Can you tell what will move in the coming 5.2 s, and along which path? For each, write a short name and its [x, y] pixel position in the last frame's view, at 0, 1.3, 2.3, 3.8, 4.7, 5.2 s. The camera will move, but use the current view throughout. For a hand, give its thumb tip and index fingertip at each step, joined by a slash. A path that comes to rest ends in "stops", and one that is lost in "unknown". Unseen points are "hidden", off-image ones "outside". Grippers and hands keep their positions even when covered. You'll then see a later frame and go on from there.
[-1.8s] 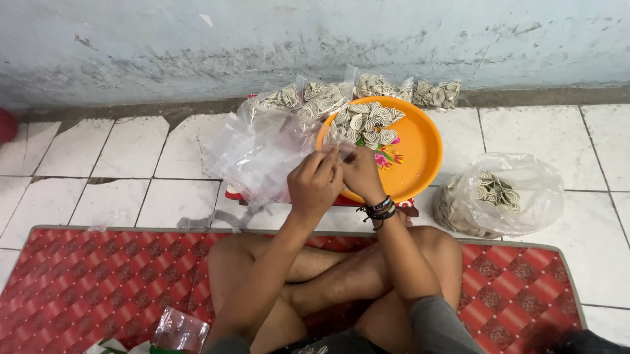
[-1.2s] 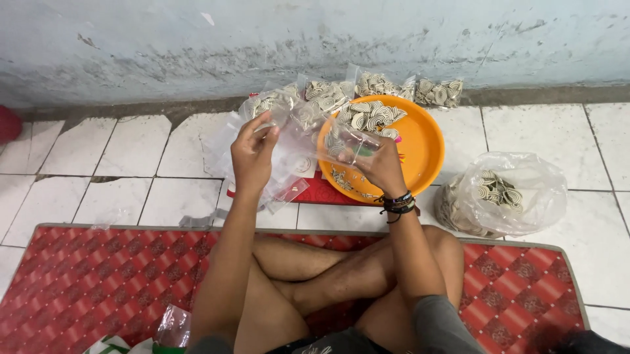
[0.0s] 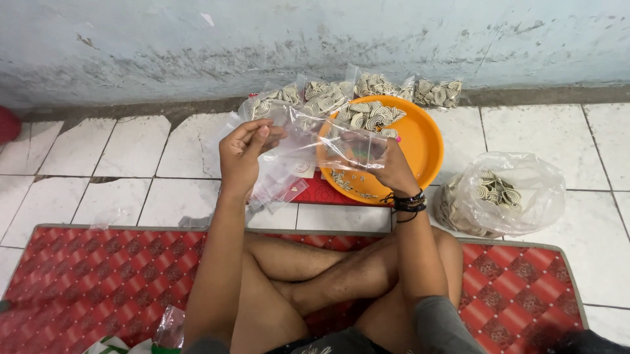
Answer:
clear plastic zip bag: [323, 138] [330, 145] [329, 140] [333, 160] [333, 169] [334, 170]
left hand: [264, 128]/[271, 122] [269, 145]/[264, 129] [277, 138]/[271, 124] [274, 140]/[285, 138] [278, 152]/[290, 146] [286, 162]/[293, 141]
right hand: [347, 164]/[346, 140] [359, 161]/[351, 142] [354, 166]/[354, 142] [362, 177]/[353, 154] [370, 183]/[358, 161] [366, 182]/[354, 162]

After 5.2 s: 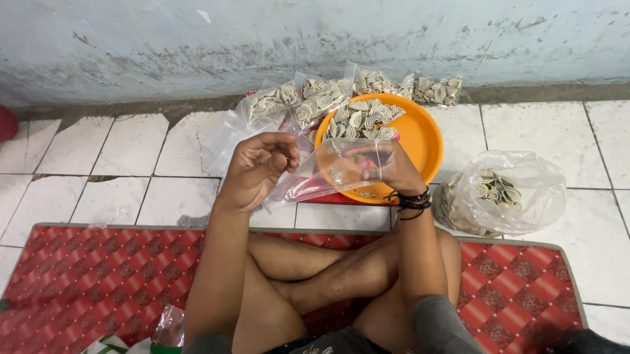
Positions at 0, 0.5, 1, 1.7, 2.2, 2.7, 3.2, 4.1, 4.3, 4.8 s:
clear plastic zip bag: [333, 167] [329, 166] [328, 165] [328, 164] [328, 163] [330, 149] [329, 142] [333, 144] [329, 147] [328, 152]
left hand: [285, 159]/[292, 138] [275, 154]/[275, 132] [274, 147]/[267, 140] [276, 155]/[267, 148] [291, 156]/[282, 154] [276, 144]/[280, 143] [271, 136]/[275, 143] [291, 149]/[273, 109] [258, 132]/[268, 116] [277, 139]/[265, 142]
right hand: [365, 179]/[353, 158] [363, 176]/[348, 154] [367, 173]/[352, 154] [367, 172]/[353, 153] [363, 170]/[353, 151] [352, 161]/[353, 144] [354, 163]/[356, 137] [353, 172]/[358, 133] [355, 174]/[355, 135] [358, 175]/[357, 140]

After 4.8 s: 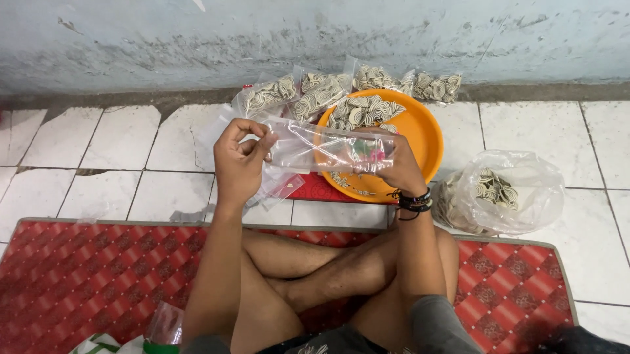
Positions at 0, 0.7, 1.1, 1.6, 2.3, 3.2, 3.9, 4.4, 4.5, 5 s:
clear plastic zip bag: [328, 148] [335, 144] [333, 143] [331, 145] [328, 137] [308, 146] [306, 152] [307, 152] [307, 151] [301, 152]
striped spiral cracker: hidden hidden hidden hidden hidden hidden hidden [334, 139] [320, 145] hidden
left hand: [276, 134]/[263, 136] [289, 151]/[282, 116] [284, 140]/[278, 126] [268, 137]/[278, 133] [310, 156]/[286, 108] [317, 152]/[299, 126] [318, 154]/[294, 137] stops
right hand: [358, 172]/[356, 136] [360, 167]/[359, 136] [361, 170]/[360, 138] [364, 168]/[365, 145] [355, 164]/[357, 136] [347, 155]/[354, 132] [339, 165]/[337, 154] [336, 142]/[342, 131] [330, 150]/[329, 136] [372, 150]/[383, 129]

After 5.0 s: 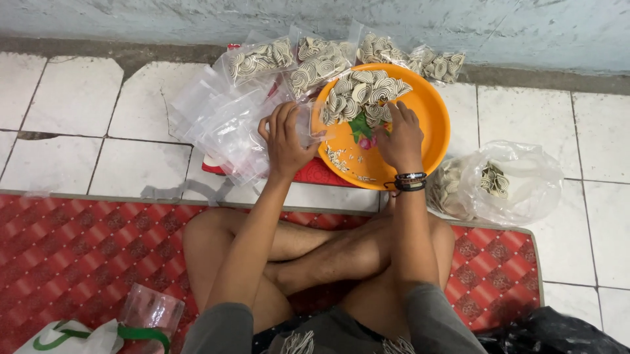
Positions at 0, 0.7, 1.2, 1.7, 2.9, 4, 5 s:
striped spiral cracker: [377, 114] [365, 133] [363, 133] [378, 135] stops
striped spiral cracker: hidden hidden hidden [379, 118] [343, 118] hidden hidden
right hand: [378, 127]/[390, 104] [362, 147]/[361, 127] [362, 143]/[362, 130] [376, 122]/[383, 105] [343, 128]/[345, 106] [361, 129]/[361, 112] [361, 152]/[355, 138]

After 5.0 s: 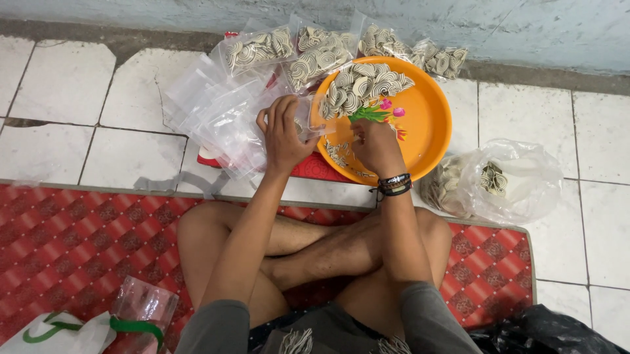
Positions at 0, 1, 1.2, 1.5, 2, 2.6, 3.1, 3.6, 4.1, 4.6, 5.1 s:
striped spiral cracker: [390, 133] [390, 133] [390, 133] [390, 133] [390, 133] [391, 129] [393, 129] [390, 133] [355, 112] [322, 118] [299, 118]
right hand: [359, 145]/[353, 131] [357, 147]/[359, 141] [344, 152]/[341, 140] [331, 144]/[334, 138] [349, 152]/[344, 135] [386, 131]/[388, 117] [401, 128]/[400, 118] [399, 140]/[400, 130] [363, 126]/[364, 116] [355, 115]/[356, 111] [349, 108]/[339, 107]

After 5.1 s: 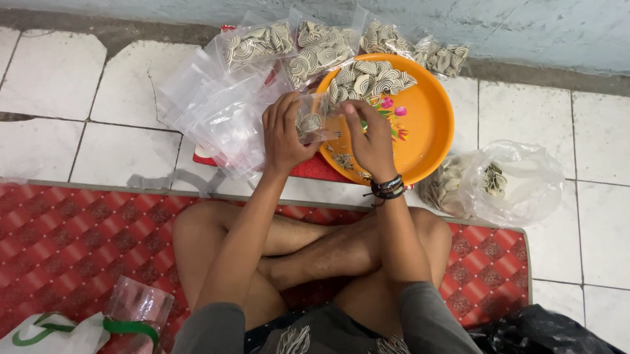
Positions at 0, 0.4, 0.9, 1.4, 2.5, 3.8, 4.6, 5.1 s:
striped spiral cracker: hidden hidden hidden hidden hidden hidden [355, 103] [335, 105]
left hand: [326, 129]/[303, 101] [323, 126]/[299, 99] [325, 125]/[300, 99] [321, 125]/[299, 98] [318, 133]/[304, 99] [315, 131]/[299, 97] stops
right hand: [350, 105]/[340, 104] [343, 129]/[341, 99] [339, 134]/[336, 100] [337, 136]/[333, 104] [351, 125]/[345, 113] [361, 114]/[356, 93] [367, 104]/[365, 102] [351, 104]/[347, 100]

